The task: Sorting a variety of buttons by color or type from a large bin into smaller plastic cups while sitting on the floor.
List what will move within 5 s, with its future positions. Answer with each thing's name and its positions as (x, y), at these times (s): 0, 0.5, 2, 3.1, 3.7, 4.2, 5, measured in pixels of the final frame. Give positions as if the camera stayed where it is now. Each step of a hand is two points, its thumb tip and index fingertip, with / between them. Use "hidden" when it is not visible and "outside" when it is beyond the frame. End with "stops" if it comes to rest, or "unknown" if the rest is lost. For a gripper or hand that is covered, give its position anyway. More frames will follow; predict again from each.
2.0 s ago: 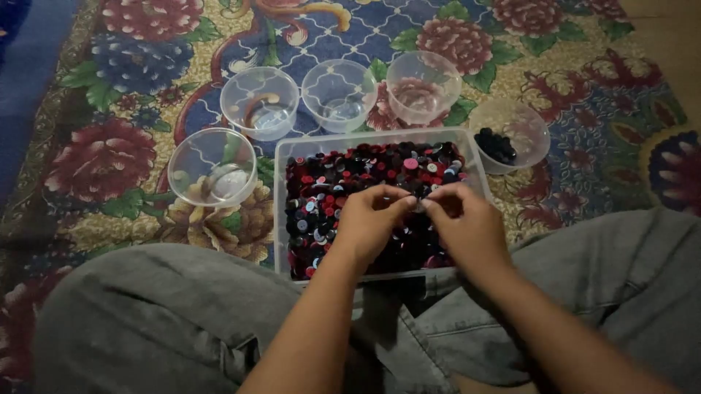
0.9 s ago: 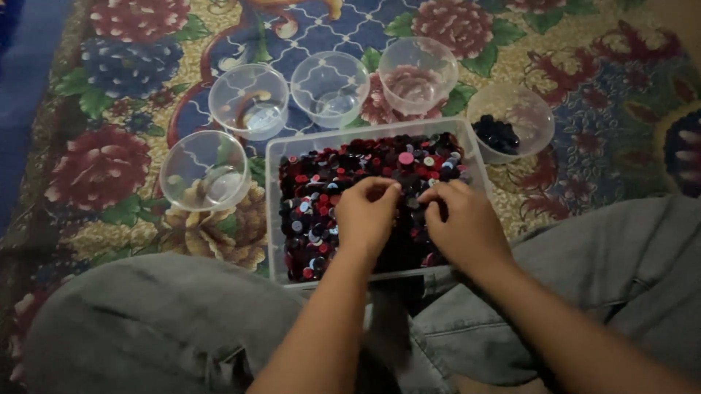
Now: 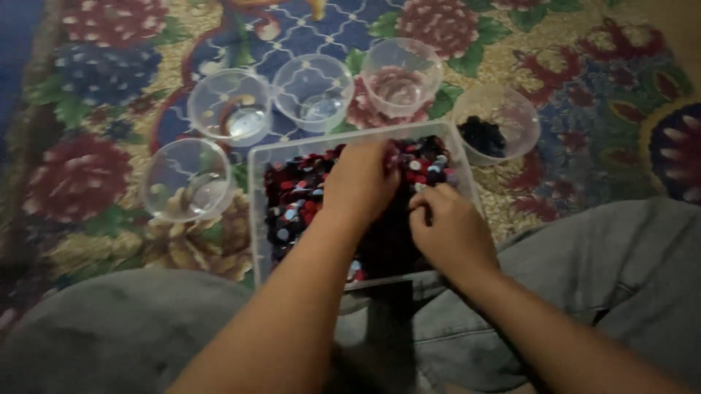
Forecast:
left hand: (391, 162)/(391, 159) (351, 251)/(358, 226) (364, 281)/(312, 230) (333, 206)/(330, 201) (347, 212)/(343, 203) (356, 209)/(346, 202) (365, 199)/(352, 198)
right hand: (419, 211)/(414, 213) (411, 215)/(419, 177) (396, 263)/(419, 231) (423, 194)/(419, 183) (386, 197)/(384, 185) (417, 217)/(415, 210) (424, 202)/(426, 199)

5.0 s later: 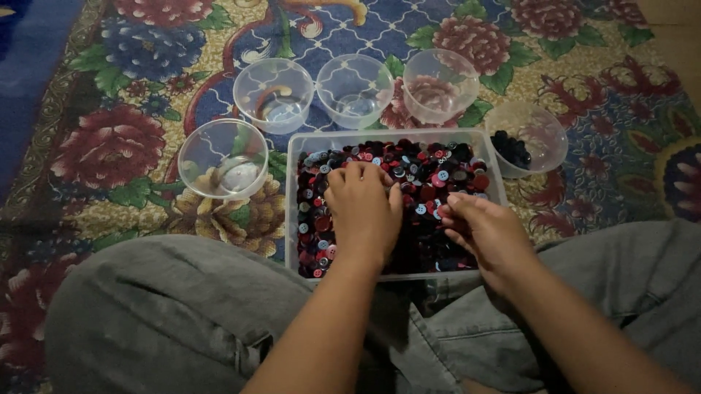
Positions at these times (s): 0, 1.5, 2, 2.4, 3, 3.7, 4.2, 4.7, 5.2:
small dark button: hidden hidden hidden hidden hidden hidden (418, 194) (466, 191) (530, 131)
left hand: (397, 190)/(385, 188) (463, 176)/(459, 178) (460, 173)/(449, 165) (357, 191)/(355, 185) (392, 190)/(397, 178) (398, 191)/(400, 183) (402, 195)/(403, 194) (393, 216)/(392, 210) (400, 241)/(384, 228)
right hand: (454, 199)/(452, 197) (451, 228)/(460, 232) (433, 224)/(445, 228) (445, 213)/(446, 212) (445, 212)/(446, 209) (434, 195)/(435, 186) (427, 205)/(424, 196) (465, 201)/(470, 195) (537, 137)/(538, 134)

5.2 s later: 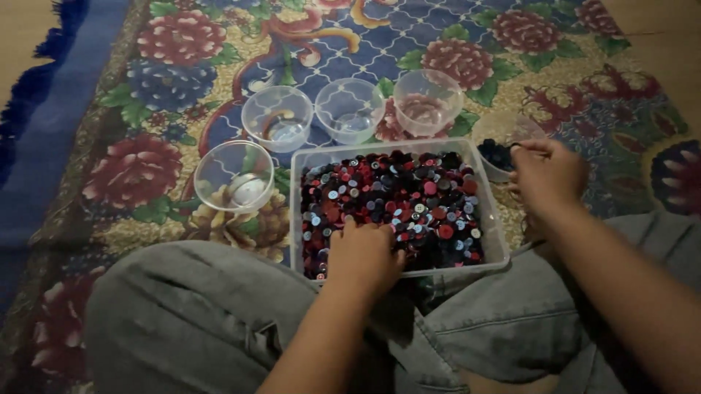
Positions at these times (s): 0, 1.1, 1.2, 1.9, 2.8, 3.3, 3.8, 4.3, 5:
small dark button: hidden hidden hidden hidden (405, 209) (402, 206) (403, 206) (493, 139) hidden
left hand: (398, 253)/(384, 242) (396, 236)/(396, 224) (398, 237)/(396, 226) (398, 238)/(394, 228) (400, 216)/(396, 213) (398, 214)/(394, 209) (399, 210)/(402, 208) (495, 144)/(483, 145) (359, 244)/(355, 214)
right hand: (519, 152)/(521, 149) (428, 255)/(427, 226) (428, 255)/(428, 224) (418, 230)/(418, 217) (479, 194)/(468, 191) (519, 146)/(515, 150) (462, 209)/(456, 194) (450, 209)/(455, 207) (431, 222)/(423, 203)

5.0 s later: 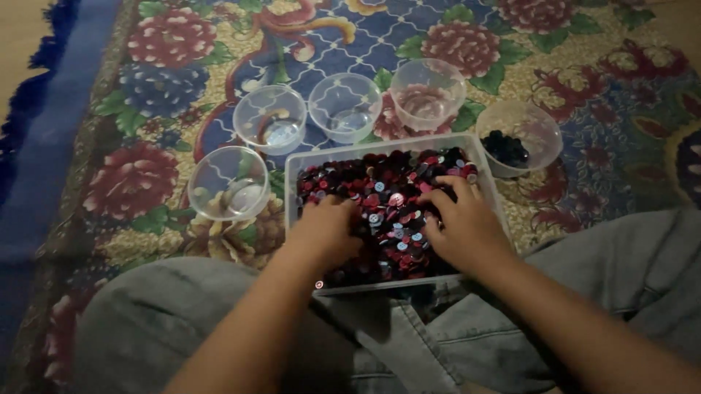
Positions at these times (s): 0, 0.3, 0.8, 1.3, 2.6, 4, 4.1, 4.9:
left hand: (358, 247)/(353, 215) (368, 243)/(362, 223) (354, 256)/(324, 224) (380, 245)/(355, 232) (360, 199)/(352, 179) (397, 217)/(392, 200) (395, 218)/(393, 206) (389, 210)/(387, 205)
right hand: (433, 221)/(423, 200) (382, 255)/(371, 213) (433, 249)/(441, 225) (375, 252)/(402, 233) (444, 215)/(453, 184) (428, 217)/(433, 202) (428, 219)/(427, 202) (445, 197)/(454, 193)

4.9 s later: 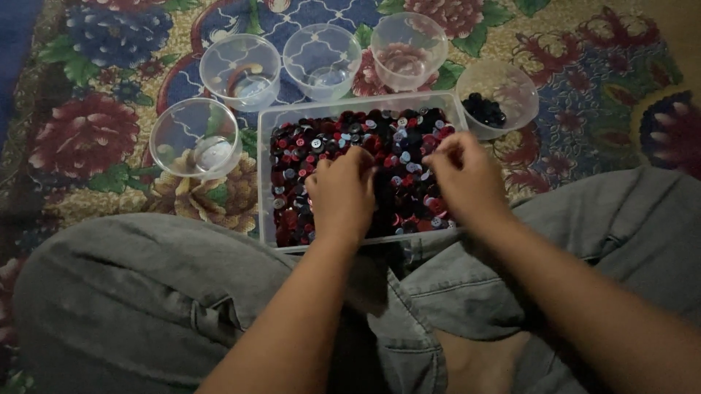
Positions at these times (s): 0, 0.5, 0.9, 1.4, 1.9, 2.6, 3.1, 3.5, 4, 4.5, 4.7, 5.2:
left hand: (372, 172)/(370, 167) (372, 168)/(371, 166) (374, 170)/(369, 165) (395, 163)/(398, 160) (367, 189)/(366, 183) (380, 206)/(382, 184) (384, 193)/(383, 182) (386, 188)/(382, 177) (390, 190)/(394, 181) (395, 202)/(399, 180) (393, 198)/(398, 175) (387, 194)/(387, 167)
right hand: (427, 160)/(435, 157) (453, 147)/(456, 141) (512, 118)/(507, 124) (406, 171)/(405, 158) (474, 120)/(471, 119) (486, 115)/(483, 114) (412, 179)/(411, 172) (408, 187)/(411, 179) (408, 184)/(410, 180) (515, 107)/(510, 114) (514, 104)/(514, 97) (415, 191)/(417, 173)

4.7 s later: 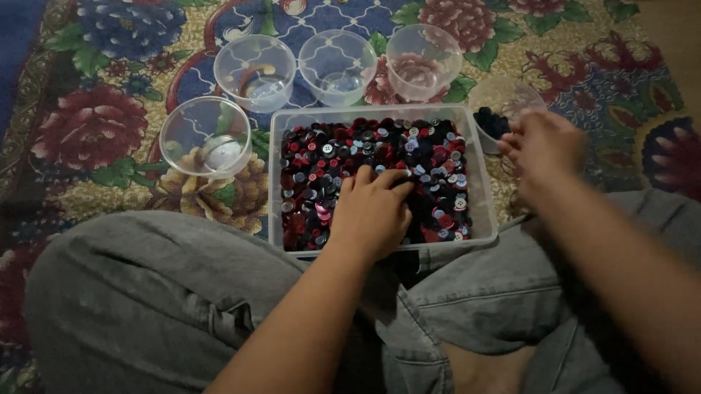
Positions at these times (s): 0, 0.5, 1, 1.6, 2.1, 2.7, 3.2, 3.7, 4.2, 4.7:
small dark button: hidden hidden hidden hidden hidden hidden hidden (405, 170) (401, 186) hidden
left hand: (403, 207)/(408, 183) (397, 202)/(397, 175) (379, 178)/(370, 153) (406, 176)/(401, 164) (369, 166)/(374, 159) (374, 176)/(377, 169) (385, 178)/(384, 174) (400, 177)/(398, 168) (396, 180)/(390, 173) (400, 229)/(403, 215)
right hand: (525, 120)/(524, 113) (422, 200)/(425, 182) (436, 185)/(436, 182) (434, 187)/(432, 184) (439, 183)/(437, 183) (521, 118)/(517, 112) (478, 123)/(475, 112) (410, 178)/(411, 173) (403, 200)/(405, 182) (472, 146)/(476, 139)

